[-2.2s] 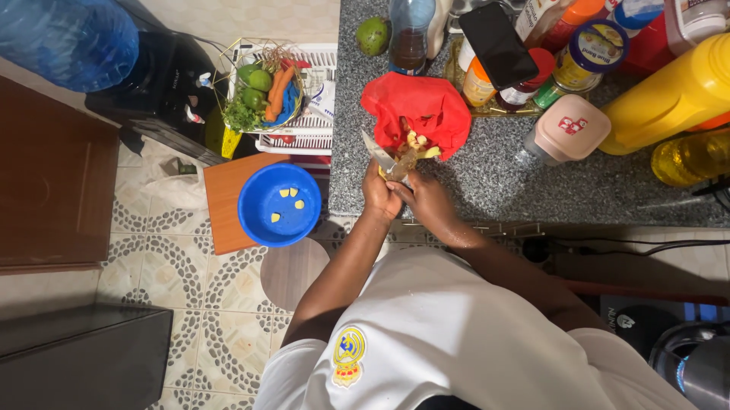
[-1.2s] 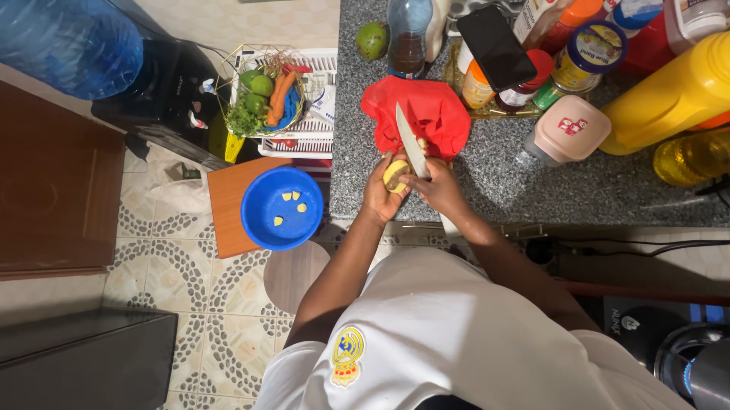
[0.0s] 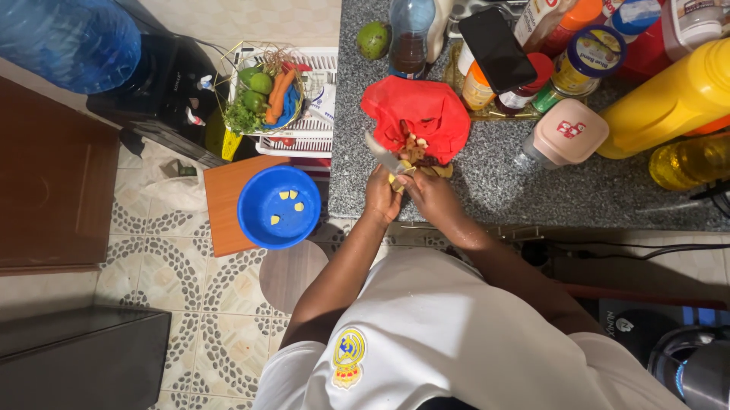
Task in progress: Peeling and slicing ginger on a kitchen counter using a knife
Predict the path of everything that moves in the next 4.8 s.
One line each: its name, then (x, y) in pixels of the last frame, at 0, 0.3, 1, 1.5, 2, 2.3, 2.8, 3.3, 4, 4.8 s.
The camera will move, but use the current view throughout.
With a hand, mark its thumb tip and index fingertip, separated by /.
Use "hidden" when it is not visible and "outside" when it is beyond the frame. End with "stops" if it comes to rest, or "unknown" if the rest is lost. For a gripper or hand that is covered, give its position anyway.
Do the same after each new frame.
kitchen knife: (394, 165) (405, 156) (385, 171) (404, 161) (390, 167) (383, 175) (420, 152) (418, 153) (405, 150) (397, 160)
potato-like ginger piece: (397, 181) (399, 177) (397, 168) (392, 172) (390, 177) (394, 172) (397, 162) (403, 163) (399, 164) (391, 172)
left hand: (395, 157)/(401, 156) (393, 156)/(401, 158) (386, 160)/(398, 158) (379, 151)/(400, 150) (383, 158)/(399, 154) (380, 158)/(397, 153) (384, 151)/(396, 150) (391, 153)/(401, 155) (381, 151)/(397, 155) (386, 146)/(397, 149)
right hand: (397, 178)/(403, 177) (409, 163)/(413, 194) (391, 182)/(406, 192) (394, 184)/(414, 183) (388, 183)/(401, 176) (391, 182)/(406, 190) (412, 165)/(419, 183) (401, 171)/(419, 173) (406, 168)/(413, 176) (396, 179)/(415, 190)

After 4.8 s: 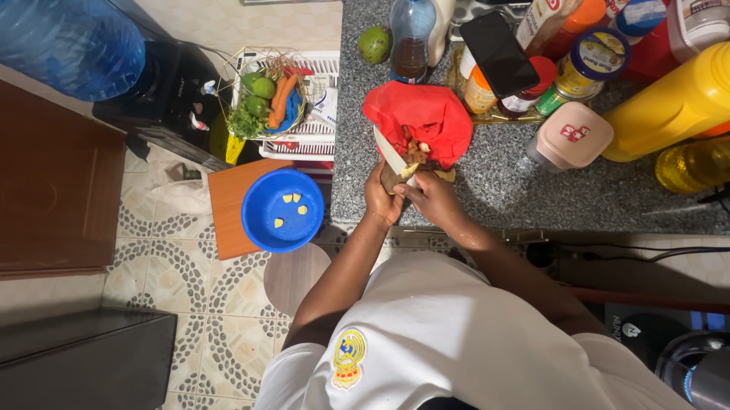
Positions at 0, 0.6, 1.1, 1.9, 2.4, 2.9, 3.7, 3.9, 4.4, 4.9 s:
kitchen knife: (398, 165) (385, 175) (383, 183) (406, 164) (388, 171) (415, 156) (403, 159) (395, 162) (397, 157) (390, 171)
left hand: (386, 151)/(398, 154) (382, 162)/(392, 160) (369, 158)/(388, 161) (384, 156)/(402, 158) (385, 161)/(398, 157) (380, 151)/(403, 149) (387, 155)/(400, 158) (384, 160)/(396, 160) (390, 154)/(404, 159) (390, 162)/(404, 162)
right hand: (397, 184)/(416, 194) (392, 190)/(405, 197) (398, 184)/(405, 217) (393, 186)/(410, 185) (388, 191)/(404, 186) (409, 167)/(415, 185) (397, 178)/(414, 172) (396, 181)/(414, 177) (403, 174)/(411, 195) (389, 185)/(407, 192)

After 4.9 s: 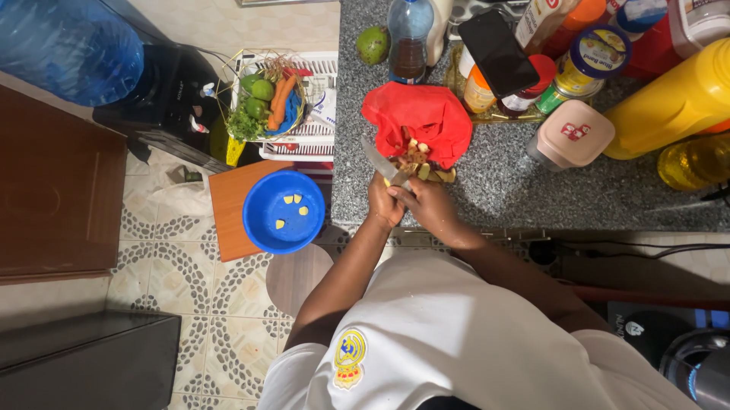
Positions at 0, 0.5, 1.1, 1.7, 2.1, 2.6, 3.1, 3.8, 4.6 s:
kitchen knife: (388, 171) (409, 155) (411, 158) (396, 159) (387, 169) (411, 158) (405, 161) (391, 174) (384, 182)
left hand: (389, 162)/(402, 161) (376, 155)/(398, 158) (397, 157)/(406, 162) (391, 159)/(397, 156) (386, 160)/(398, 159) (385, 157)/(397, 159) (393, 162)/(401, 164) (388, 166)/(401, 159) (375, 158)/(399, 155)
right hand: (388, 186)/(406, 192) (408, 169)/(418, 197) (397, 179)/(415, 185) (389, 191)/(411, 178) (389, 188)/(400, 176) (399, 179)/(413, 180) (393, 190)/(415, 180) (395, 192)/(404, 175) (391, 196)/(409, 190)

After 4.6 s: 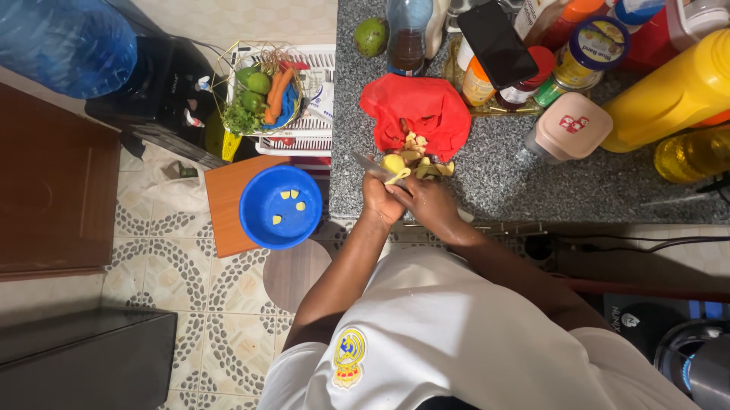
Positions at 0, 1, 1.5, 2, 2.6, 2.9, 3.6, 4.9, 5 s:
kitchen knife: (383, 175) (424, 150) (407, 156) (401, 156) (382, 162) (360, 155) (428, 143) (377, 167) (377, 169)
potato-like ginger piece: (394, 167) (384, 169) (391, 176) (392, 181) (390, 183) (386, 176) (402, 170) (383, 182) (383, 184)
left hand: (374, 151)/(397, 149) (372, 149)/(388, 148) (373, 144)/(393, 156) (376, 143)/(402, 153) (374, 152)/(403, 165) (363, 156)/(395, 161) (392, 149)/(406, 147) (349, 143)/(381, 148) (341, 145)/(379, 146)
right hand: (390, 190)/(408, 184) (428, 178)/(432, 160) (387, 193)/(406, 168) (387, 200)/(406, 169) (380, 192)/(391, 197) (384, 188)/(394, 211) (414, 170)/(426, 164) (378, 198)/(396, 185) (376, 197)/(395, 184)

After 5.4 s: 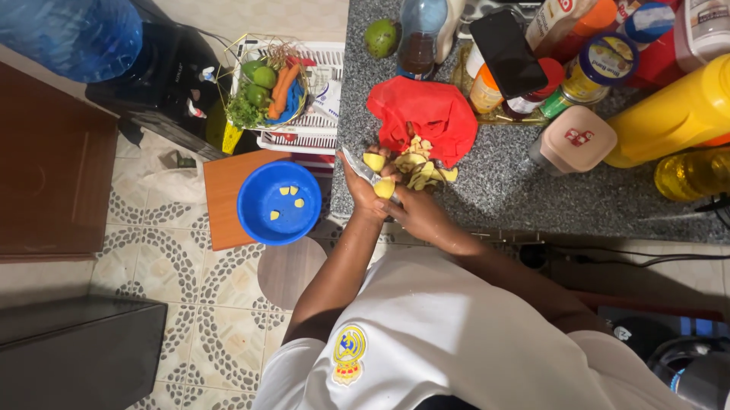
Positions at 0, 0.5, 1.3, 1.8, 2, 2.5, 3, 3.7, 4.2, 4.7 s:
kitchen knife: (370, 175) (386, 186) (417, 150) (413, 150) (415, 152) (398, 161) (400, 175) (389, 223) (414, 189) (436, 159)
potato-like ginger piece: (383, 186) (391, 170) (411, 178) (410, 175) (412, 177) (410, 177) (402, 178) (306, 206) (293, 223) (290, 211)
left hand: (337, 152)/(375, 149) (376, 155)/(394, 151) (405, 156)/(413, 160) (398, 155)/(407, 160) (400, 158)/(410, 161) (394, 159)/(408, 160) (412, 184)/(420, 160) (286, 193)/(289, 183) (292, 207)/(293, 215) (272, 214)/(275, 214)
right hand: (378, 197)/(388, 200) (403, 179)/(405, 213) (403, 189)/(417, 163) (399, 189)/(412, 168) (400, 188)/(415, 175) (403, 183)/(416, 197) (427, 177)/(423, 204) (388, 196)/(395, 234) (430, 273)/(426, 277) (447, 166)/(445, 195)

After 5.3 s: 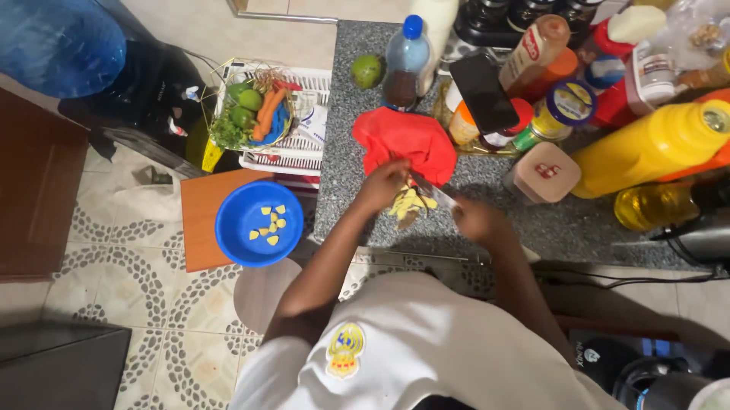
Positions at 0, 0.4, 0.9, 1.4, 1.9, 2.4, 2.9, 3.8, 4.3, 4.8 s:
kitchen knife: (439, 196) (460, 178) (465, 188) (460, 194) (413, 192) (401, 186) (401, 184) (394, 193) (395, 185) (390, 190)
brown potato-like ginger piece: hidden hidden hidden (399, 164) (388, 197) (389, 202) (391, 198) (379, 197) (386, 201) (386, 203)
left hand: (403, 173)/(409, 163) (409, 156)/(412, 142) (423, 159)/(416, 140) (398, 152)/(404, 161) (383, 170)/(395, 182) (380, 171)/(391, 184) (375, 176)/(389, 185) (363, 182)/(375, 188) (357, 181)/(379, 193) (361, 177)/(380, 194)
right hand: (457, 211)/(455, 202) (469, 195)/(472, 199) (471, 205)/(466, 204) (465, 206)/(460, 207) (410, 221)/(418, 214) (386, 218)/(414, 206) (386, 212)/(406, 201) (410, 194)/(404, 235) (380, 215)/(401, 191) (382, 210)/(401, 219)

